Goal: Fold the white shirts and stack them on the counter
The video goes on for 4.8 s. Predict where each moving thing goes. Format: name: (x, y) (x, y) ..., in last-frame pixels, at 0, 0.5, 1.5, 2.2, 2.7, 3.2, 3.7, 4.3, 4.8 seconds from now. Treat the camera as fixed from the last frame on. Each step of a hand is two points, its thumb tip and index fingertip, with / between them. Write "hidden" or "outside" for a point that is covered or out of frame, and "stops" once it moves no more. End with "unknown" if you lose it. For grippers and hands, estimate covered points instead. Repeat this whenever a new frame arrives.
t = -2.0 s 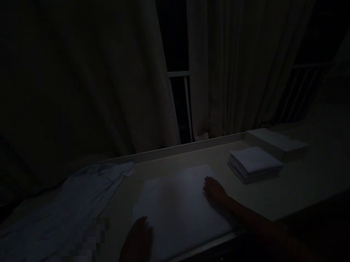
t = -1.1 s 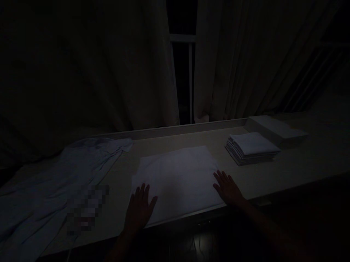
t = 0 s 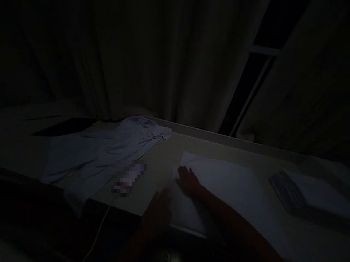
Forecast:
left hand: (169, 209)/(172, 199) (169, 211)/(172, 200) (184, 210)/(194, 201) (268, 257)/(281, 243) outside/(292, 253) outside/(286, 246) (241, 199)/(238, 187) (219, 174)/(217, 165) (202, 199)/(207, 183)
right hand: (177, 180)/(179, 169) (180, 158)/(182, 152) (282, 239)/(276, 228) (278, 228)/(273, 216) (245, 198)/(251, 190) (242, 173)/(249, 170) (246, 171)/(244, 165) unknown

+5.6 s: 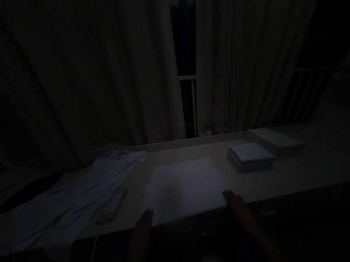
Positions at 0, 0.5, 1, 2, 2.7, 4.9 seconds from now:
partly folded white shirt: (183, 188) (183, 188) (183, 193) (188, 191) (189, 194) (187, 187)

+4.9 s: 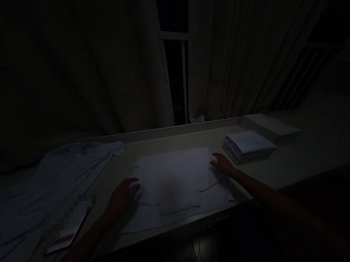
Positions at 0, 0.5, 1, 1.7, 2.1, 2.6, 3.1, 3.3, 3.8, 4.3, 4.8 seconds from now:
partly folded white shirt: (178, 186) (173, 186) (171, 192) (175, 192) stops
left hand: (138, 184)/(137, 180) (161, 228)/(160, 210) (170, 227)/(168, 214) (178, 209)/(177, 215) (178, 208)/(176, 213) (177, 215)/(176, 218) (174, 221)/(175, 223) (173, 223)/(174, 223) (170, 218)/(170, 222) (202, 220)/(201, 215) (193, 220)/(194, 213)

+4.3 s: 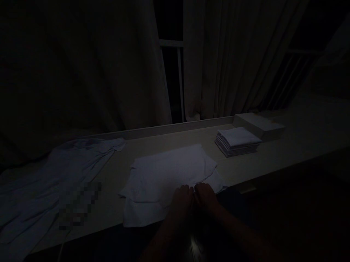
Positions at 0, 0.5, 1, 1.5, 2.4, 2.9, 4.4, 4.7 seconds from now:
left hand: (193, 199)/(192, 195) (185, 200)/(187, 196) (180, 208)/(177, 195) (157, 194)/(156, 187) (129, 186)/(126, 179) (132, 186)/(128, 178) unknown
right hand: (196, 193)/(197, 192) (198, 193)/(197, 192) (195, 200)/(191, 190) (196, 173)/(196, 166) (173, 173)/(174, 167) (143, 176)/(143, 175) (133, 179)/(133, 179) (148, 176)/(147, 173)

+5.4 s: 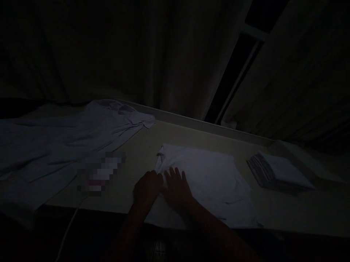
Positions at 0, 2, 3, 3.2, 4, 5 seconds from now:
partly folded white shirt: (201, 186) (196, 182) (197, 185) (198, 187) (194, 184) (193, 181)
right hand: (162, 188)/(165, 172) (162, 187)/(166, 170) (162, 188)/(167, 171) (164, 183)/(167, 170) (159, 152)/(162, 145) unknown

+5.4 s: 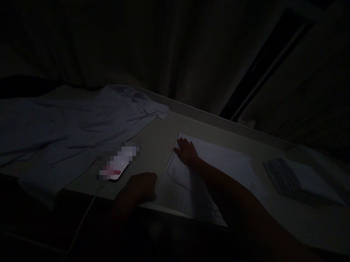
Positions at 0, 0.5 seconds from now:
left hand: (151, 198)/(153, 189) (172, 163)/(165, 161)

